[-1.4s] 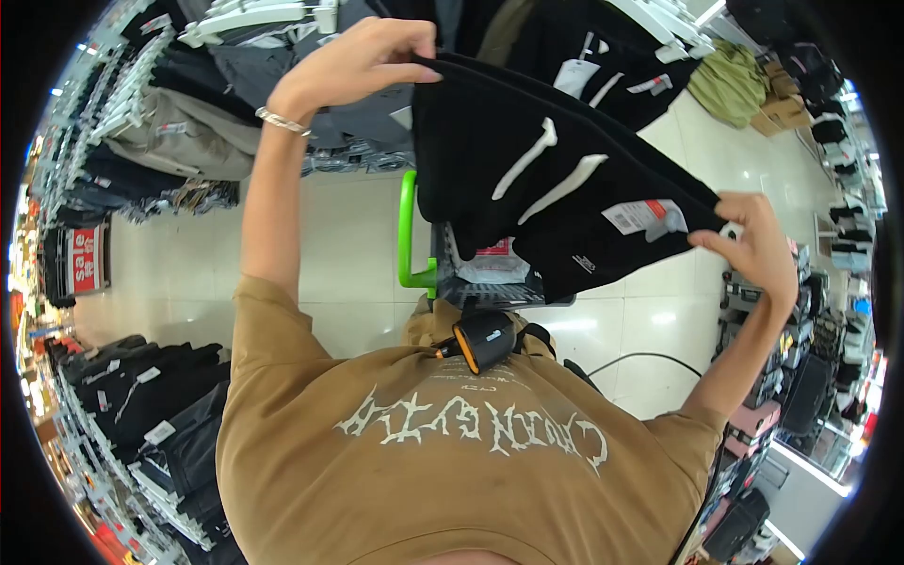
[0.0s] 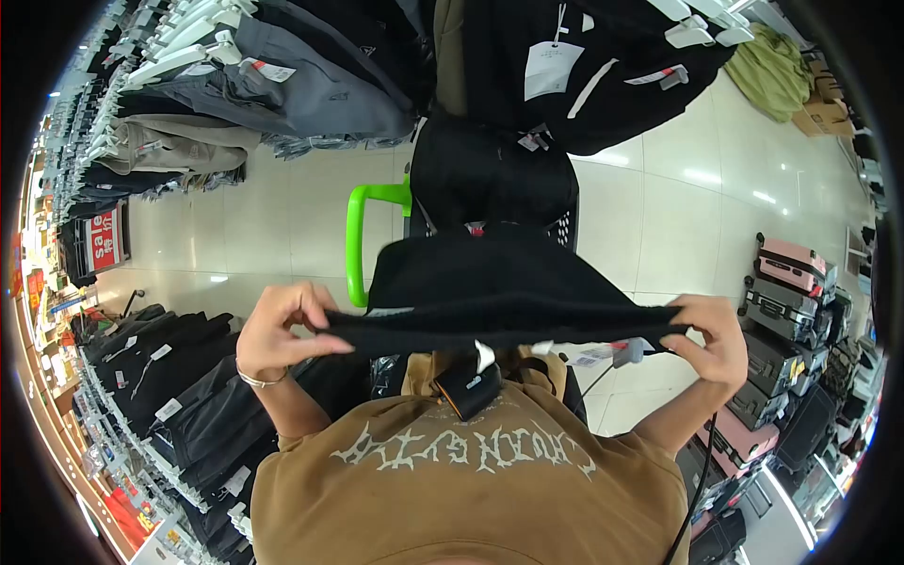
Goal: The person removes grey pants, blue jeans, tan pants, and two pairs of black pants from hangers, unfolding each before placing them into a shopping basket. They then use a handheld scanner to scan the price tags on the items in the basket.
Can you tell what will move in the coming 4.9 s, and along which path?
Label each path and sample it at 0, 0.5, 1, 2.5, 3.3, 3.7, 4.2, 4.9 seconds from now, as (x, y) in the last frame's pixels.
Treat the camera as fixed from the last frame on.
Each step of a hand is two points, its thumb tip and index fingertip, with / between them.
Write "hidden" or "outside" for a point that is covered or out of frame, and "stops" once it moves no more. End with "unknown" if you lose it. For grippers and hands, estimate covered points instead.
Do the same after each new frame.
black pants with white drawstrings: (494, 294) (491, 169) (486, 166) (549, 196) (508, 232) (499, 295) (482, 267) (450, 274)
left hand: (344, 350)/(313, 327) (436, 103)/(418, 99) (432, 110)/(426, 117) (401, 65)/(388, 50) (366, 184)/(367, 124) (481, 244)/(483, 147) (460, 256)/(481, 204) (474, 220)/(476, 181)
right hand: (666, 345)/(671, 327) (566, 139)/(570, 133) (553, 142)/(566, 136) (781, 233)/(787, 200) (772, 226)/(763, 153) (622, 225)/(612, 180) (625, 171)/(616, 143) (554, 341)/(560, 283)

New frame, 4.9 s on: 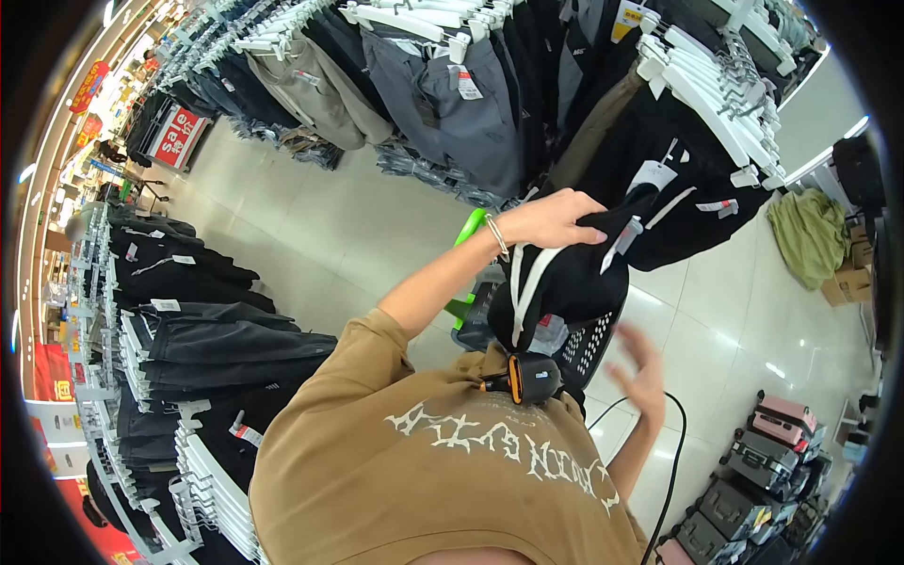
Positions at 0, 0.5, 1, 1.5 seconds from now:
black pants with white drawstrings: (565, 275) (571, 237) (555, 218) (554, 226)
black and orange handheld scanner: (531, 379) (523, 381) (601, 267) (602, 256)
left hand: (601, 239)/(604, 221) (581, 203)/(595, 179) (564, 172)/(573, 154) (568, 178)/(574, 155)
right hand: (605, 367)/(621, 324) (519, 406)/(513, 373) (576, 285)/(579, 279) (583, 264)/(584, 270)

